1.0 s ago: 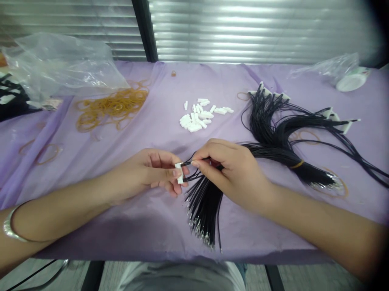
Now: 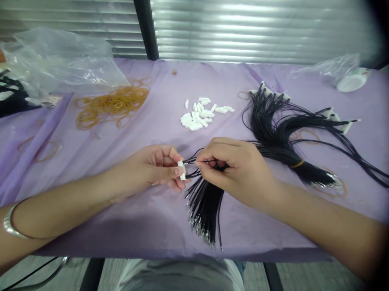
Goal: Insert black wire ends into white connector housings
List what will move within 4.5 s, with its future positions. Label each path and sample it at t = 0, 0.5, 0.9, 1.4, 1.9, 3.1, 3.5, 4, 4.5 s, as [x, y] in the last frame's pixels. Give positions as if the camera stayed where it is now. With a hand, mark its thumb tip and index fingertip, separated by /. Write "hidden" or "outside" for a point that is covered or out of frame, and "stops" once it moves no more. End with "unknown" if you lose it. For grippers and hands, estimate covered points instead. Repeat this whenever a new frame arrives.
white connector housing with black wires: [182, 170] [182, 174] [179, 164] [177, 159] [180, 166] [181, 169] [181, 169] [209, 100] [341, 32]
black wire with metal tip: hidden hidden hidden [194, 174] [212, 155] [207, 160] [203, 163] hidden hidden
left hand: [188, 172]/[184, 168] [189, 174]/[185, 173] [188, 166]/[185, 161] [183, 159]/[182, 155] [188, 168]/[183, 164] [189, 171]/[184, 170] [191, 172]/[184, 169] [177, 184]/[199, 170] [192, 217]/[210, 214]
right hand: [202, 166]/[200, 166] [197, 168]/[197, 173] [201, 165]/[197, 163] [198, 173]/[196, 174] [203, 159]/[203, 164] [199, 161]/[198, 165] [193, 165]/[194, 165] [215, 127]/[211, 131] [291, 100]/[305, 89]

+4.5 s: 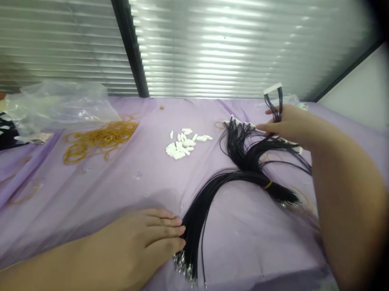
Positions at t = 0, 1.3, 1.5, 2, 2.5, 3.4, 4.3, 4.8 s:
white connector housing with black wires: [273, 88] [232, 117] stops
white connector housing: hidden [198, 138] [181, 158] [156, 189] [160, 193] [161, 186] [161, 189] [161, 190]
black wire with metal tip: hidden hidden hidden hidden [182, 218] [191, 185] [191, 189] [190, 191]
right hand: [253, 131]/[261, 122] [202, 139]/[204, 141] [188, 165]/[187, 160] [184, 225]/[183, 225] [185, 214]/[185, 218] [185, 192]/[183, 194] [185, 194]/[183, 197] [184, 198]/[182, 200]

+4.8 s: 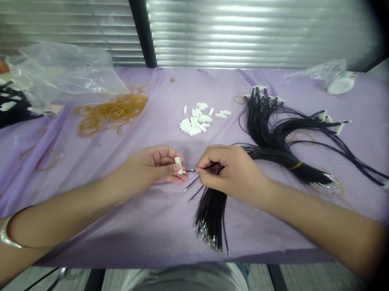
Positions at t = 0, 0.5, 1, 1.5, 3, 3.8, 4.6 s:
black wire with metal tip: [210, 167] [207, 167] [204, 166] [202, 166] [194, 173] [191, 166] [196, 168]
black wire with metal tip: hidden hidden hidden hidden hidden [202, 186] [209, 158]
right hand: [203, 174]/[200, 176] [199, 171]/[196, 173] [196, 170]/[195, 173] [195, 170]/[193, 174] [191, 174]/[193, 179] [202, 189]/[197, 187] [206, 165]/[201, 168]

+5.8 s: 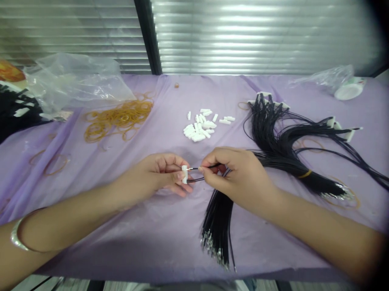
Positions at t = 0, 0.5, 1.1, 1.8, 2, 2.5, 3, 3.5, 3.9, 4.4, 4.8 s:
black wire with metal tip: [213, 166] [213, 166] [209, 168] [206, 171] [205, 171] [199, 163] hidden hidden hidden hidden hidden
black wire with metal tip: hidden hidden hidden hidden hidden hidden [207, 178] [211, 164] [211, 165] [210, 168] [207, 167]
left hand: [190, 175]/[192, 175] [191, 178]/[193, 175] [190, 181]/[192, 176] [191, 180]/[193, 178] [192, 181]/[193, 179] [191, 173]/[191, 171] [189, 177]/[186, 166] [190, 178]/[190, 172] [191, 177]/[188, 173] stops
right hand: [207, 171]/[204, 173] [206, 171]/[204, 173] [205, 173]/[202, 174] [199, 173]/[198, 177] [197, 173]/[197, 178] [207, 178]/[203, 176] [211, 180]/[209, 183] [204, 168]/[202, 170] [203, 169]/[202, 170] [203, 172]/[203, 174] [198, 171]/[197, 173]

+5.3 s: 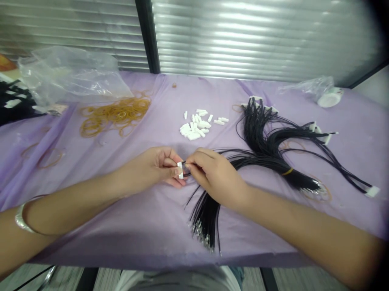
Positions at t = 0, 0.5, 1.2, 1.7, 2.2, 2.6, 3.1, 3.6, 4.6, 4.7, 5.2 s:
white connector housing: [181, 170] [178, 156] [187, 183] [182, 177] [177, 171] [177, 171] [178, 171] [178, 172] [179, 172] [178, 171] [180, 167]
black wire with metal tip: hidden hidden hidden [201, 200] [196, 185] [209, 170] [208, 170] [207, 171] [202, 174] stops
left hand: [188, 173]/[183, 167] [181, 167]/[184, 152] [181, 184]/[188, 182] [181, 180]/[186, 177] [183, 174]/[187, 172] [184, 175]/[187, 174] [183, 174]/[185, 173] [183, 175]/[186, 174] [185, 176]/[187, 174] [185, 176]/[187, 174] [183, 177]/[185, 171]
right hand: [190, 165]/[190, 168] [199, 188]/[200, 190] [206, 204]/[209, 207] [204, 200]/[207, 204] [197, 190]/[194, 194] [204, 175]/[202, 179] [203, 175]/[199, 178] [202, 176]/[198, 178] [196, 176]/[195, 182] [194, 176]/[194, 182] [194, 173]/[193, 175]

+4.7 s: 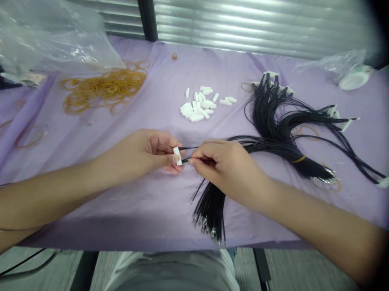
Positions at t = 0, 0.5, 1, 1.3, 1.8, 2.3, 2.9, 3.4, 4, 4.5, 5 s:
white connector housing: [177, 156] [180, 150] [180, 158] [181, 147] [177, 144] [179, 154] [177, 154] [177, 153] [178, 149] [179, 150] [181, 156]
black wire with metal tip: hidden hidden hidden hidden [197, 169] [209, 154] [206, 161] [201, 159] hidden hidden hidden
black wire with metal tip: hidden hidden hidden hidden hidden hidden hidden hidden [205, 189] [207, 168] [218, 147]
left hand: [186, 161]/[188, 159] [184, 162]/[186, 155] [184, 169]/[186, 160] [186, 159]/[186, 149] [185, 146]/[182, 147] [186, 154]/[186, 153] [186, 154]/[186, 153] [187, 155]/[186, 155] [187, 149]/[186, 151] [186, 152]/[186, 151] [188, 158]/[190, 161]
right hand: [196, 162]/[195, 167] [197, 158]/[195, 160] [194, 157]/[187, 161] [204, 159]/[197, 159] [201, 170]/[202, 172] [201, 159]/[199, 159] [201, 165]/[197, 165] [192, 160]/[193, 163] [205, 191]/[206, 194] [206, 174]/[197, 176] [209, 154]/[203, 157]

